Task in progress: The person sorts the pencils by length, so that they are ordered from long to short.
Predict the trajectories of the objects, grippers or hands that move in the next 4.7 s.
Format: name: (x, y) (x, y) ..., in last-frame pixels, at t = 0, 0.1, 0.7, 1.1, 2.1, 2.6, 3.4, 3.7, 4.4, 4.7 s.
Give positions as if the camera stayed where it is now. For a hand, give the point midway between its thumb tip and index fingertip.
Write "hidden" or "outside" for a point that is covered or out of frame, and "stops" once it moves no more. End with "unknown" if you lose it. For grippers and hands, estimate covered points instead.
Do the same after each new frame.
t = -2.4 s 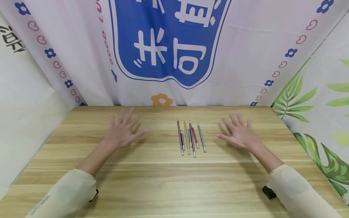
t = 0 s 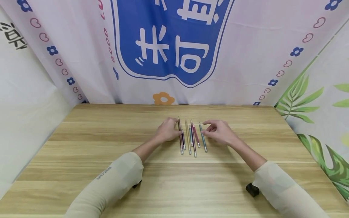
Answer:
long red striped pencil: (181, 136) (180, 135) (172, 134) (171, 134) (163, 133) (156, 134) (148, 134) (144, 135) (139, 135) (136, 135)
left hand: (176, 126) (175, 126) (170, 127) (169, 128) (161, 127) (155, 126) (147, 127) (143, 128) (138, 128) (135, 128)
right hand: (198, 128) (197, 129) (192, 131) (190, 132) (189, 130) (188, 122) stops

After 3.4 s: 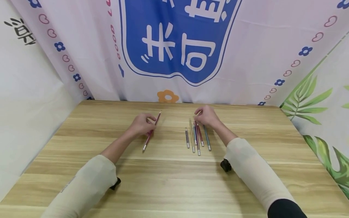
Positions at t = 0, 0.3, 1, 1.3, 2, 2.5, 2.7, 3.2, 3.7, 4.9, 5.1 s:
long red striped pencil: (152, 131) (148, 132) (143, 132) (140, 132) (135, 132) (129, 133) (127, 133) (125, 134) (125, 134) (124, 137) (124, 137)
long red striped pencil: (197, 137) (197, 137) (197, 137) (197, 137) (198, 137) (202, 135) (203, 134) (204, 131) (204, 130) (197, 131) (197, 130)
left hand: (151, 125) (148, 125) (142, 126) (139, 125) (133, 126) (128, 126) (126, 126) (124, 127) (124, 127) (123, 130) (123, 130)
right hand: (190, 116) (190, 117) (191, 118) (190, 119) (191, 119) (191, 118) (192, 117) (195, 112) (195, 109) (188, 109) (187, 109)

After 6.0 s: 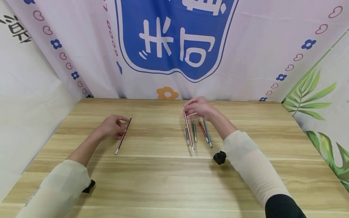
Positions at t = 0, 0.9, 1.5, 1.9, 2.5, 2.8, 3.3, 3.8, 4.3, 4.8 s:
long red striped pencil: (189, 130) (179, 132) (176, 133) (173, 134) (164, 136) (159, 136) (155, 136) (150, 136) (144, 135) (137, 133)
right hand: (179, 108) (170, 111) (167, 113) (164, 114) (158, 115) (154, 115) (149, 115) (145, 116) (143, 116) (137, 115)

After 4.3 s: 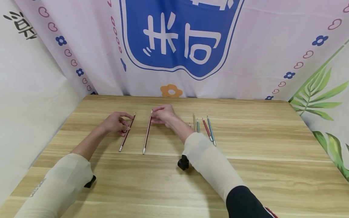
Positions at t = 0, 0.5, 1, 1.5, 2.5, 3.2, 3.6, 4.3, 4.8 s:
long red striped pencil: (148, 132) (140, 130) (138, 130) (131, 132) stops
left hand: (127, 124) (127, 124) (126, 123) (126, 123) (127, 124) (128, 124) (128, 123) (129, 121) (139, 118)
right hand: (147, 113) (141, 112) (139, 112) (139, 114) (136, 118) (145, 117) (155, 115) (176, 114) (188, 115)

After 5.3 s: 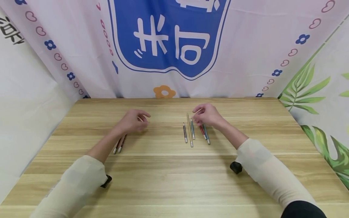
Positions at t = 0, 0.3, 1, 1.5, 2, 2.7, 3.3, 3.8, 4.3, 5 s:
left hand: (145, 121) (153, 121) (169, 122) (178, 120) (182, 117) (184, 115) (183, 114) (181, 115) (184, 115) (183, 112)
right hand: (189, 115) (192, 116) (193, 117) (196, 117) (200, 118) (199, 120) stops

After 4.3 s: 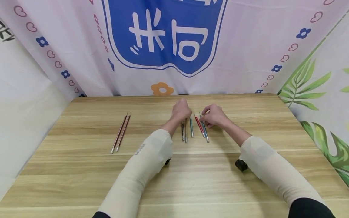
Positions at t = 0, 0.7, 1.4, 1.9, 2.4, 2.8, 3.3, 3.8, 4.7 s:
yellow pencil: (187, 127) (187, 126) (183, 125) (176, 126) (171, 128) (166, 129) (158, 130) (153, 130) (141, 129)
left hand: (182, 113) (182, 109) (182, 107) (175, 109) (170, 111) (165, 113) (158, 115) (152, 116) (141, 115)

